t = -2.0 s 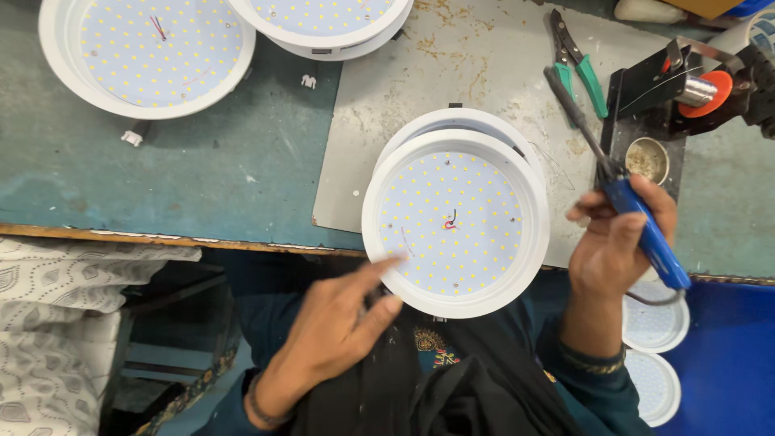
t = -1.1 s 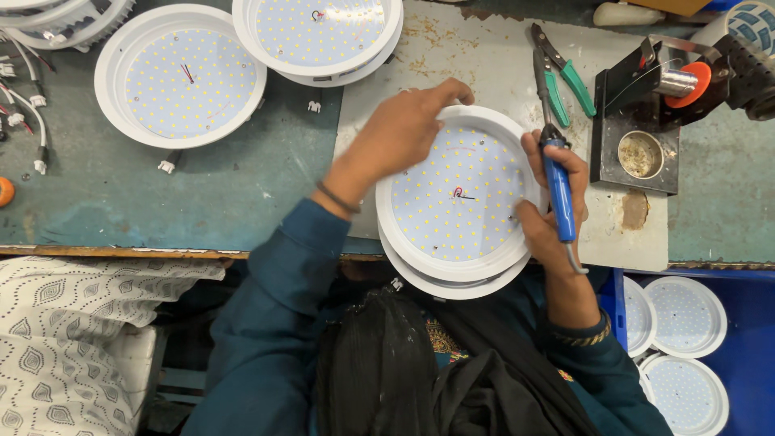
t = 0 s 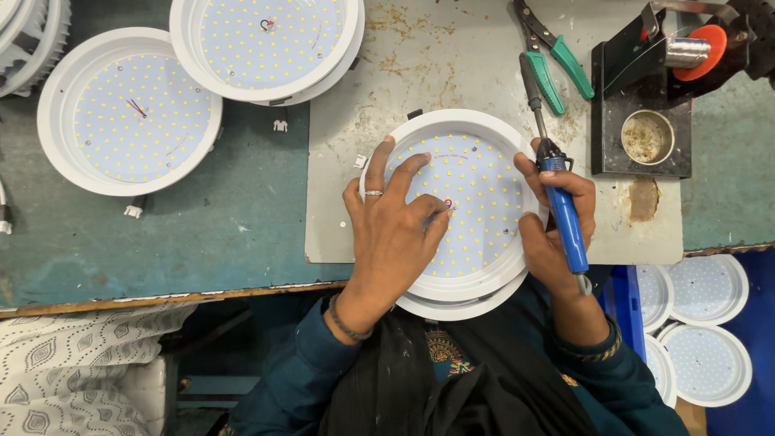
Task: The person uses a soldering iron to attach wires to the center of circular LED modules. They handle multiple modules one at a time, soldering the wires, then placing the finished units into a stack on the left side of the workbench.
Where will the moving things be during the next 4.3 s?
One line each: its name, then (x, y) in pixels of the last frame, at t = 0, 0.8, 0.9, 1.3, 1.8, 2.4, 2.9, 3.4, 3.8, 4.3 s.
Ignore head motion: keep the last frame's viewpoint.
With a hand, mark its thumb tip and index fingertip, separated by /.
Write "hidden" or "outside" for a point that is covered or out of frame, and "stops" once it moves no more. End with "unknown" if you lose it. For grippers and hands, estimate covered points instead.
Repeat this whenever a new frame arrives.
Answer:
blue soldering iron: (552, 173) (699, 227) (740, 242) (719, 238) (709, 232) (755, 246) (620, 237) (608, 239) (623, 241) (602, 243)
right hand: (531, 216)/(546, 177) (695, 261)/(734, 214) (747, 253)/(752, 231) (735, 235)/(729, 226) (720, 223)/(719, 214) outside/(770, 239) (640, 230)/(633, 226) (617, 231)/(613, 225) (638, 231)/(633, 226) (607, 236)/(602, 226)

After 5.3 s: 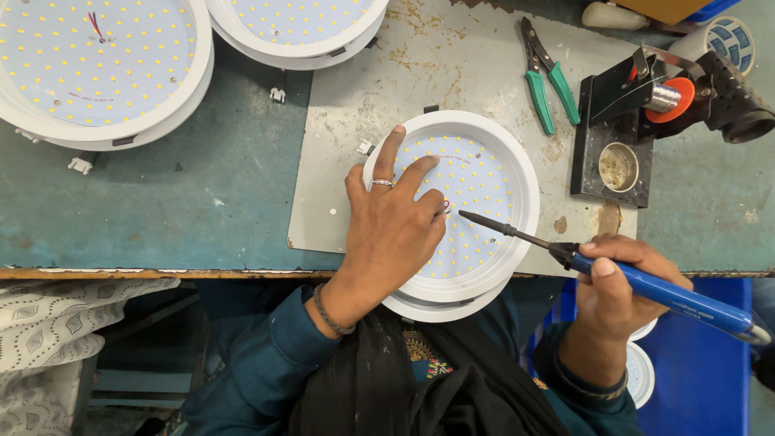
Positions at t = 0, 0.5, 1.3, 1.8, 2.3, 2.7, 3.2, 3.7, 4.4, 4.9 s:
blue soldering iron: (596, 265) (673, 267) (661, 244) (686, 247) (612, 242) (533, 223) (519, 221) stops
round white LED module: (449, 206) (454, 205) (476, 202) (464, 214) outside outside stops
round white LED module: (443, 311) (443, 311) (443, 311) (443, 311) (443, 311) (454, 222) (449, 224) (446, 225) (439, 226) (439, 225)
left hand: (439, 215)/(435, 209) (439, 215)/(432, 210) (440, 212)/(430, 212) (398, 158)/(394, 129) outside (415, 230)/(422, 220) (428, 242)/(442, 226) (439, 243)/(441, 234) (432, 240)/(425, 236) (427, 242)/(419, 239)
right hand: (602, 263)/(594, 251) (701, 271)/(689, 264) (683, 239)/(673, 236) (716, 265)/(703, 246) (642, 261)/(622, 244) (528, 247)/(537, 218) (488, 255)/(515, 220) stops

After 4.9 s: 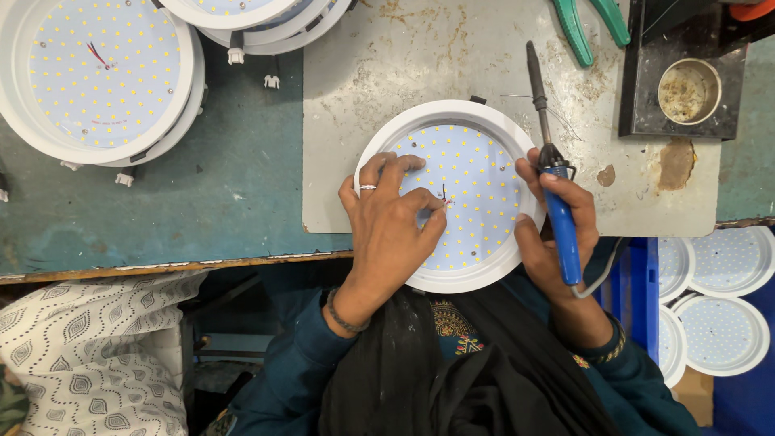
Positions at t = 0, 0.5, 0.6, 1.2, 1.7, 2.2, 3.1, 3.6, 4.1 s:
blue soldering iron: (555, 174) (641, 228) (647, 237) (589, 249) (602, 254) (604, 248) (601, 244) (617, 234) (591, 181)
round white LED module: (448, 196) (453, 196) (453, 196) (450, 196) (449, 198) (448, 199) (446, 200) (435, 204) (408, 215)
left hand: (443, 213)/(435, 211) (440, 215)/(434, 213) (439, 215)/(432, 215) (436, 217)/(430, 214) (434, 217)/(428, 216) (434, 216)/(428, 217) (435, 216)/(428, 214) (417, 220)/(419, 199) (352, 232)/(338, 214)
right hand: (522, 219)/(544, 179) (684, 276)/(679, 219) (693, 281)/(694, 230) (610, 247)/(585, 237) (628, 252)/(602, 240) (625, 246)/(600, 235) (625, 242)/(597, 235) (655, 243)/(623, 225) (627, 228)/(609, 169)

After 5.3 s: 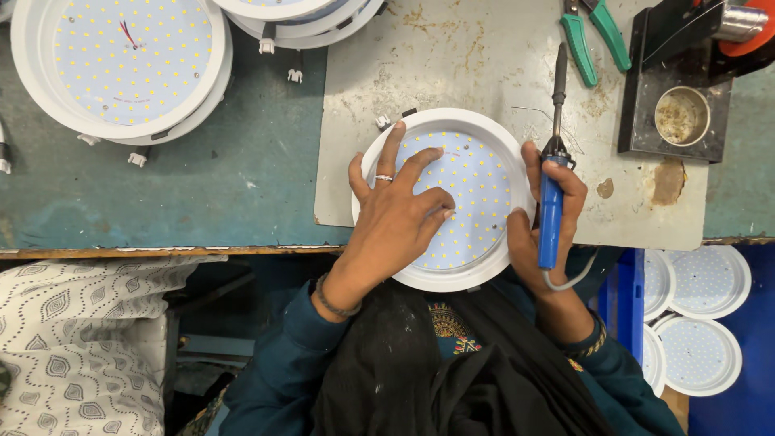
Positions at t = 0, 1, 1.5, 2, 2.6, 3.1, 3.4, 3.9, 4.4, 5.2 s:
blue soldering iron: (555, 167) (556, 156) (603, 189) (613, 233) (584, 229) (583, 228) (589, 233) (579, 230) (590, 231) (631, 222)
left hand: (448, 216)/(447, 214) (440, 210)/(433, 204) (431, 205)/(427, 206) (429, 203)/(422, 206) (429, 205)/(423, 206) (431, 204)/(424, 206) (432, 204)/(426, 201) (429, 202)/(425, 200) (428, 204)/(424, 202) (423, 204)/(421, 197)
right hand: (518, 215)/(546, 169) (523, 205)/(549, 157) (585, 209)/(615, 177) (630, 231)/(615, 222) (592, 223)/(585, 215) (591, 218)/(584, 212) (600, 223)/(589, 221) (587, 221)/(582, 214) (599, 223)/(589, 219) (657, 219)/(639, 213)

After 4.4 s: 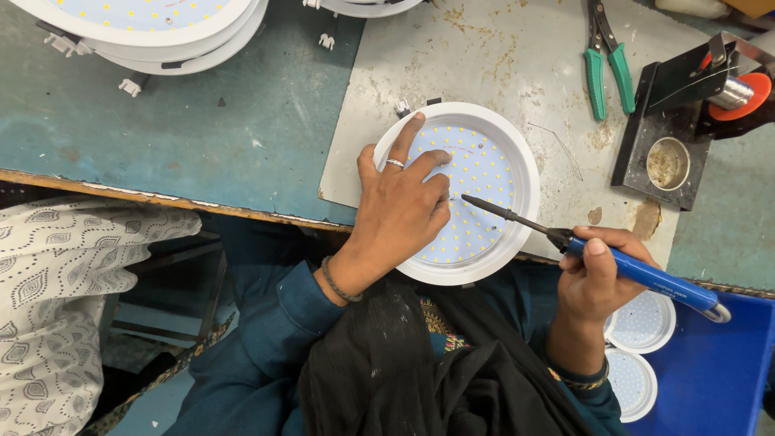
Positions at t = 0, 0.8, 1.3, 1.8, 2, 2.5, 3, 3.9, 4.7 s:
blue soldering iron: (586, 249) (618, 247) (671, 263) (657, 260) (650, 245) (651, 251) (625, 255) (619, 248) (675, 238)
round white LED module: (453, 194) (454, 191) (465, 141) outside outside outside outside outside outside
stack of white LED modules: (366, 5) (366, 5) (366, 5) (366, 5) (366, 5) outside outside outside outside
left hand: (442, 200)/(438, 197) (439, 198)/(439, 191) (374, 101)/(362, 38) outside (479, 65)/(475, 55) outside outside outside outside
right hand: (598, 243)/(585, 238) (643, 247)/(625, 240) (702, 273)/(686, 260) (685, 271)/(666, 259) (679, 260)/(664, 241) (661, 272)/(660, 247) (635, 271)/(627, 255) (628, 263)/(621, 256) (672, 258)/(672, 241)

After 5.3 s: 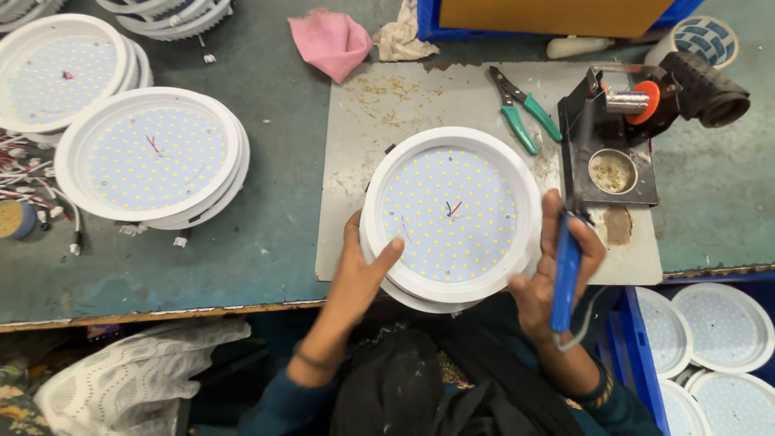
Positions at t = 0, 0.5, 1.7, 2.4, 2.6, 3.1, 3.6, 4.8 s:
blue soldering iron: (572, 225) (561, 210) (553, 212) (579, 213) (606, 233) (584, 251) stops
left hand: (401, 235)/(372, 203) (465, 237)/(464, 211) (454, 229)/(451, 223) (442, 222)/(438, 219) (438, 222)/(435, 221) (436, 222)/(434, 220) (434, 223)/(433, 222) (430, 220)/(430, 221)
right hand: (507, 269)/(574, 222) (519, 258)/(551, 213) (516, 253)/(542, 213) (546, 241)/(579, 212) (604, 272)/(629, 222) (594, 247)/(590, 240) (584, 245)/(579, 238) (585, 242)/(584, 233)

